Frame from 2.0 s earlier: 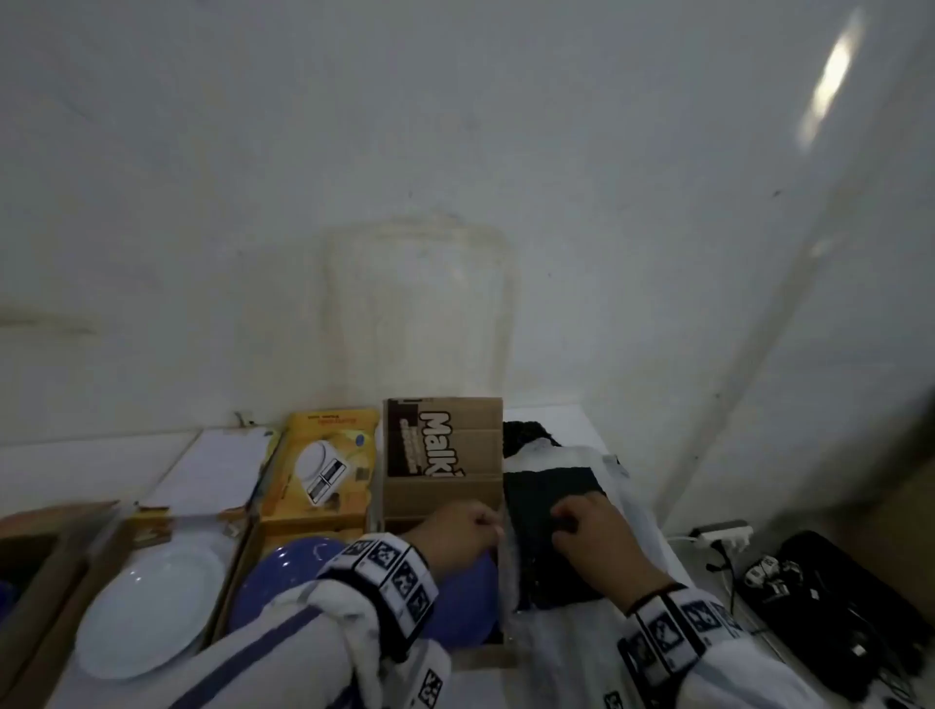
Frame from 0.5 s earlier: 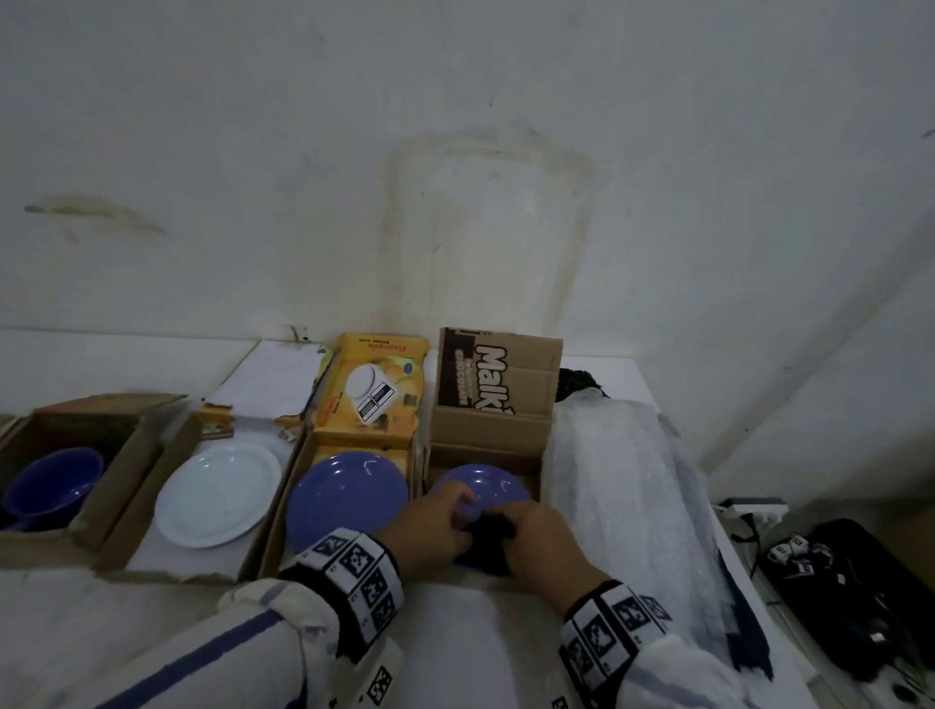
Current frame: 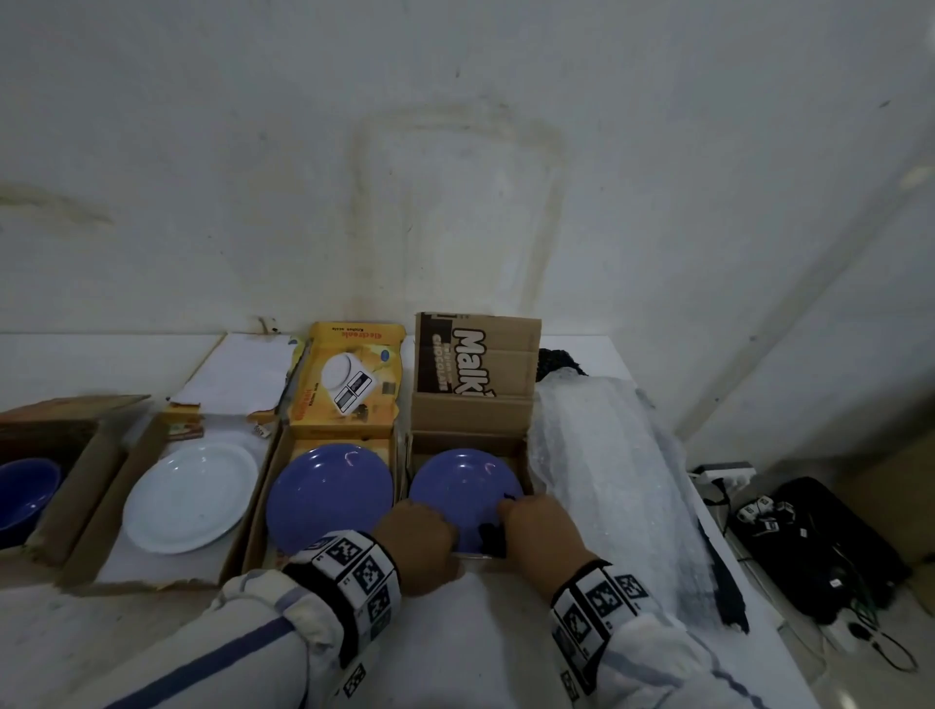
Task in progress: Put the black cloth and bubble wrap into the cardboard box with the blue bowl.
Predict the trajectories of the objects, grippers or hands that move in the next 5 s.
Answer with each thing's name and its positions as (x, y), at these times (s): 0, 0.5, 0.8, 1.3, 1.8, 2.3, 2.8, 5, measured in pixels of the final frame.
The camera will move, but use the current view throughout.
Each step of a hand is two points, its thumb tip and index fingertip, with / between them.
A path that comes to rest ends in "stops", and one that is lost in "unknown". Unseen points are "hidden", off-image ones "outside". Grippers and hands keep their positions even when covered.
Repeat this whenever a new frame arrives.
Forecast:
black cloth: (494, 535) (511, 504) (517, 513) (514, 529) (510, 545) stops
small bubble wrap sheet: (602, 479) (602, 479) (602, 479) (602, 479) (624, 464) (654, 458) (578, 447) (481, 450)
left hand: (460, 558)/(443, 539) (458, 551)/(447, 534) (458, 554)/(442, 542) (463, 553)/(446, 542) (537, 500)/(538, 502) (582, 475)/(581, 477) (514, 437)/(515, 435) (435, 527)/(438, 507)
right hand: (496, 550)/(515, 548) (498, 550)/(502, 539) (498, 566)/(503, 560) (494, 540)/(500, 541) (585, 492)/(568, 464) (583, 487)/(578, 438) (552, 407)/(538, 399) (480, 471)/(494, 486)

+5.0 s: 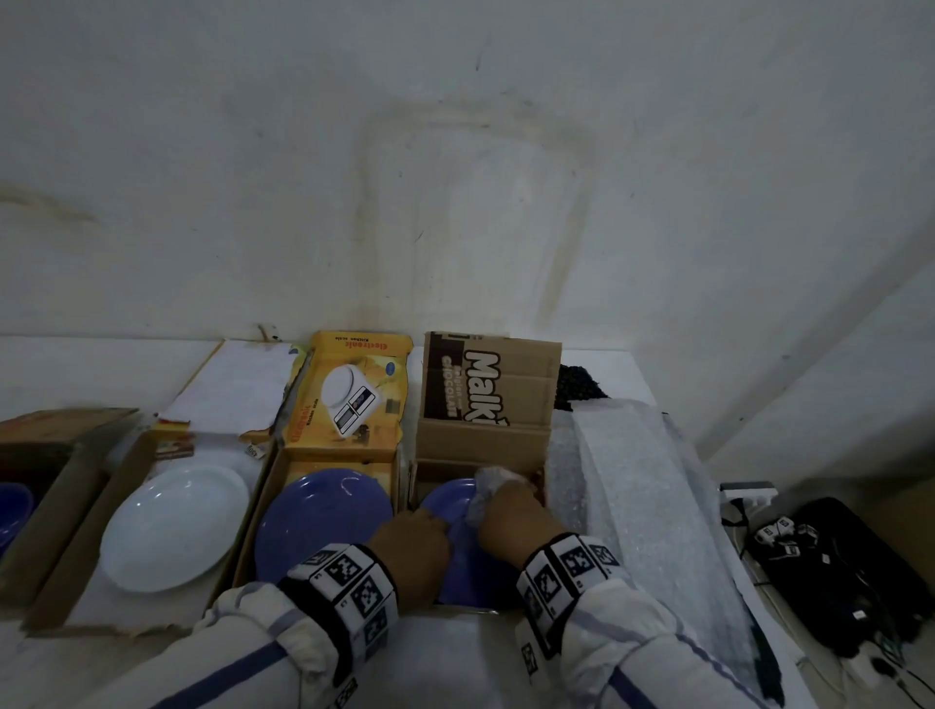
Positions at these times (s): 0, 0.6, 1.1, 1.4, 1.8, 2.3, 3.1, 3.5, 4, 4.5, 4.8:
small bubble wrap sheet: (491, 491) (481, 503) (487, 498) (503, 507) (505, 499) stops
small bubble wrap sheet: (643, 504) (643, 504) (643, 504) (643, 504) (643, 504) (650, 544) (455, 550) (415, 566) (408, 558) (428, 571) (439, 579)
left hand: (438, 570)/(442, 544) (435, 568)/(440, 544) (435, 569)/(444, 541) (448, 559)/(451, 541) (602, 531)/(612, 535) (626, 496)/(612, 447) (449, 508)/(457, 480) (402, 546)/(410, 532) (409, 564)/(412, 545) (426, 559)/(421, 547) (431, 565)/(426, 543)
right hand: (488, 505)/(503, 525) (482, 514)/(496, 513) (497, 520)/(503, 515) (517, 480)/(505, 476) (641, 515)/(621, 479) (636, 508)/(611, 458) (459, 530)/(467, 528) (426, 549)/(433, 568) (416, 582)/(424, 579) (429, 600)/(427, 586) (442, 615)/(436, 595)

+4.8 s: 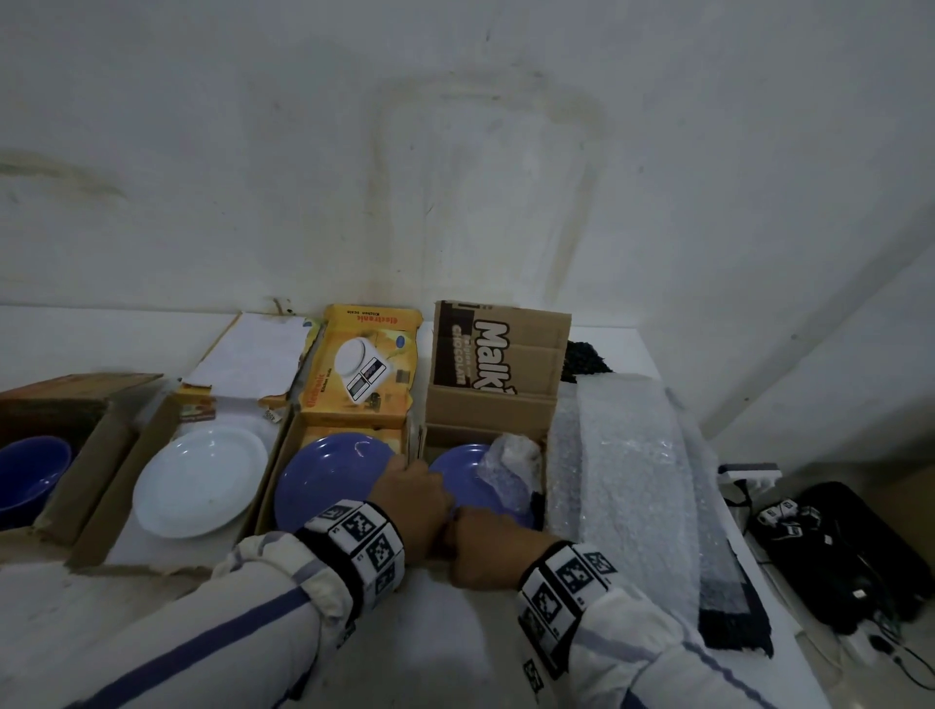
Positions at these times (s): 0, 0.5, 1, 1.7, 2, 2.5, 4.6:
small bubble wrap sheet: (636, 485) (636, 485) (647, 457) (608, 482) (587, 454) (485, 462) (468, 474)
left hand: (440, 521)/(435, 502) (494, 491)/(495, 488) (571, 481)/(572, 467) (568, 463)/(580, 475) (564, 454)/(568, 461) (465, 430)/(460, 437) (447, 458)/(444, 450)
right hand: (450, 565)/(444, 548) (555, 474)/(547, 470) (592, 488)/(613, 496) (615, 469)/(606, 465) (556, 483)/(547, 423) (527, 402)/(506, 385) (476, 484)/(461, 464)

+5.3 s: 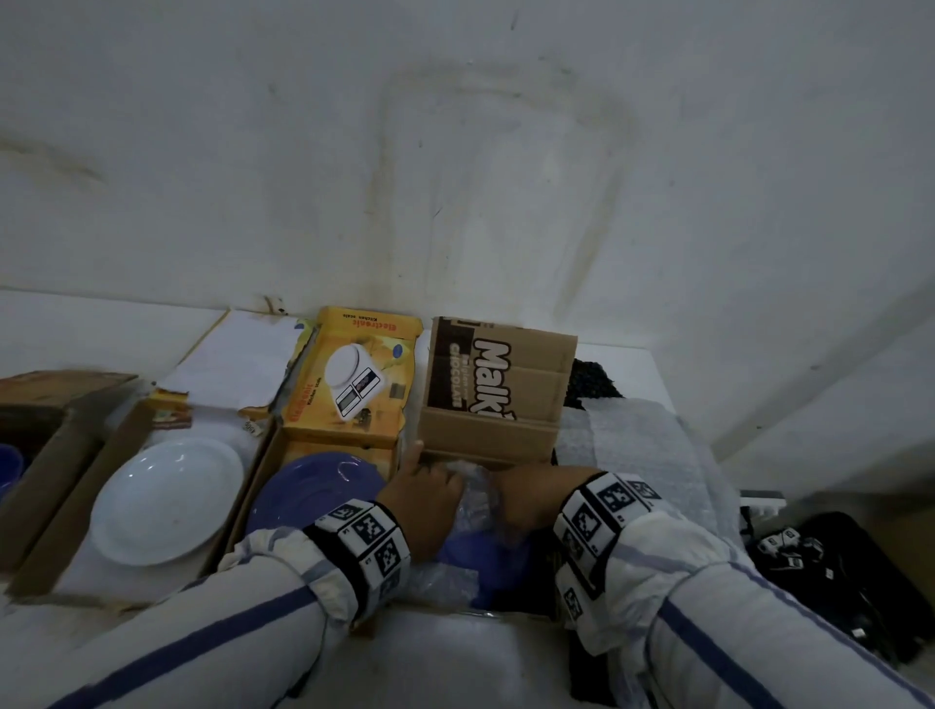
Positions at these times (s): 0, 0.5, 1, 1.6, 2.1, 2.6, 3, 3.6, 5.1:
small bubble wrap sheet: (473, 497) (482, 504) (482, 497) (445, 482) (445, 482) hidden hidden hidden hidden
small bubble wrap sheet: (640, 446) (640, 446) (640, 446) (640, 446) (608, 530) (596, 493) (509, 475) (477, 524) (480, 521)
left hand: (440, 507)/(450, 470) (440, 507)/(458, 465) (453, 508)/(474, 464) (537, 501)/(545, 504) (609, 538)/(618, 544) (630, 509)/(634, 428) (455, 483)/(444, 478) (466, 530)/(450, 500) (479, 524)/(465, 533)

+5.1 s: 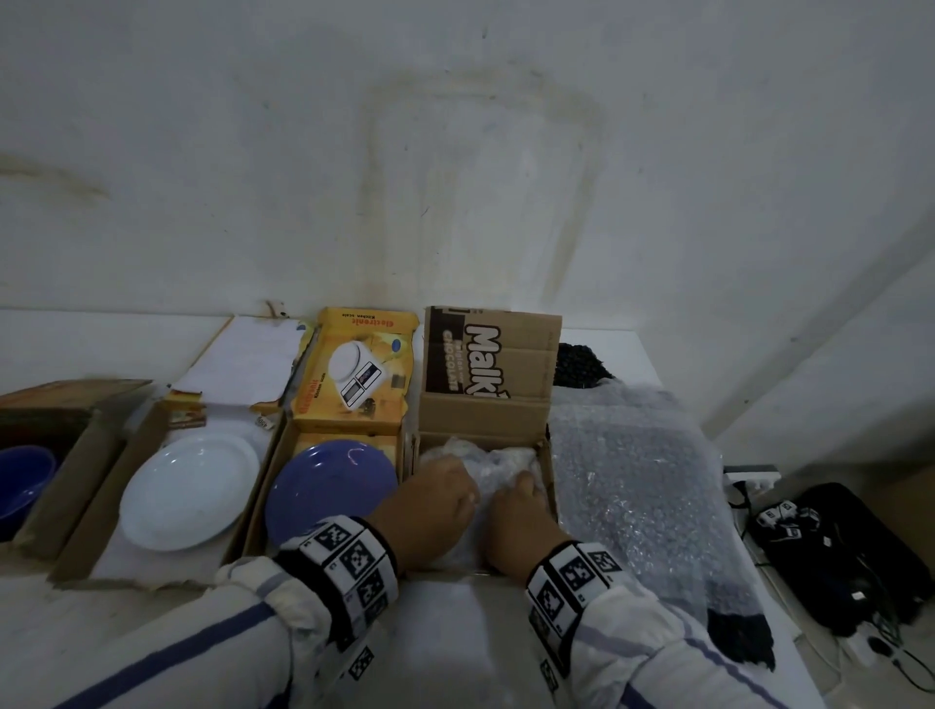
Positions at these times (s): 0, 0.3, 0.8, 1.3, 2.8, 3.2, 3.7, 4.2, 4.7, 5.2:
small bubble wrap sheet: (484, 497) (476, 498) (473, 504) (512, 507) (479, 487) (479, 487) (479, 487) (479, 487) (479, 487) hidden
wide clear bubble wrap sheet: (631, 490) (631, 490) (631, 490) (639, 485) (619, 514) (628, 511) (636, 514) (627, 486) (500, 393) (473, 477)
left hand: (482, 490)/(470, 503) (441, 511)/(433, 497) (445, 537)/(438, 490) (497, 511)/(490, 491) (584, 493)/(584, 499) (583, 525)/(583, 515) (632, 482)/(636, 472) (556, 398)/(557, 386) (455, 355)/(463, 398) (437, 461)/(455, 449)
right hand: (496, 523)/(501, 501) (487, 526)/(509, 497) (506, 558)/(517, 537) (588, 474)/(567, 465) (649, 481)/(645, 473) (615, 479)/(618, 458) (654, 463)/(660, 435) (682, 435)/(674, 422) (576, 419)/(578, 420) (517, 444)/(535, 450)

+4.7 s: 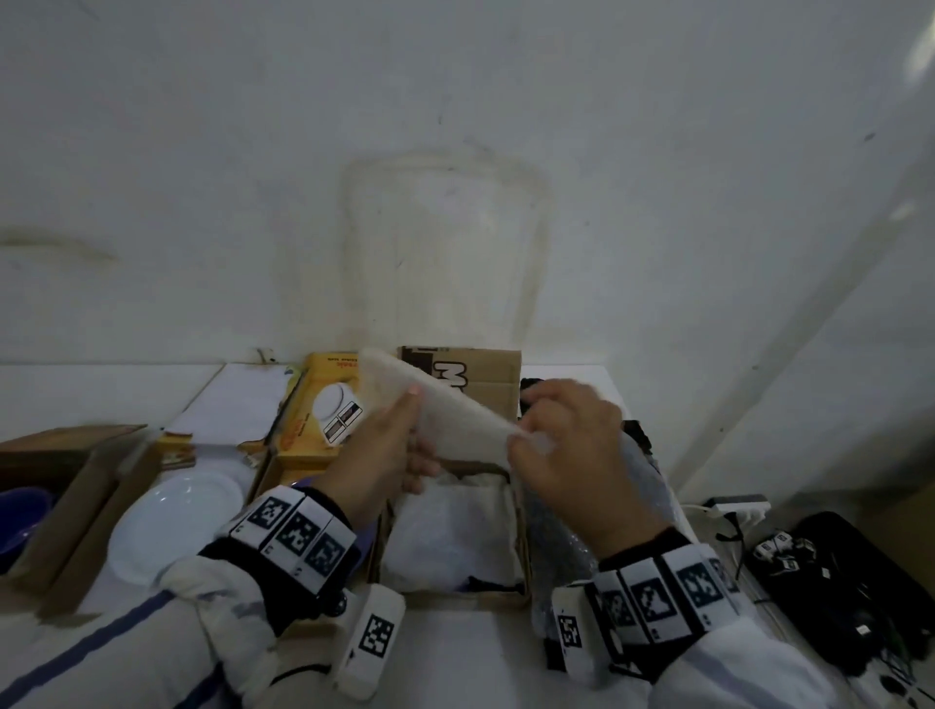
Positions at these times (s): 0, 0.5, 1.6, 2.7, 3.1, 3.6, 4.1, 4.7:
wide clear bubble wrap sheet: (446, 414) (436, 495) (451, 507) (449, 519) (444, 527) stops
left hand: (415, 386)/(425, 424) (403, 484)/(421, 473) (419, 493)/(401, 472) (414, 557)/(430, 464) (415, 557)/(425, 472) (405, 555)/(431, 475) (413, 530)/(428, 478) (409, 570)/(430, 484)
right hand: (515, 435)/(521, 437) (478, 467)/(495, 472) (503, 491)/(496, 472) (478, 523)/(477, 476) (472, 555)/(465, 468) (465, 576)/(473, 485) (478, 577)/(474, 498) (474, 557)/(469, 504)

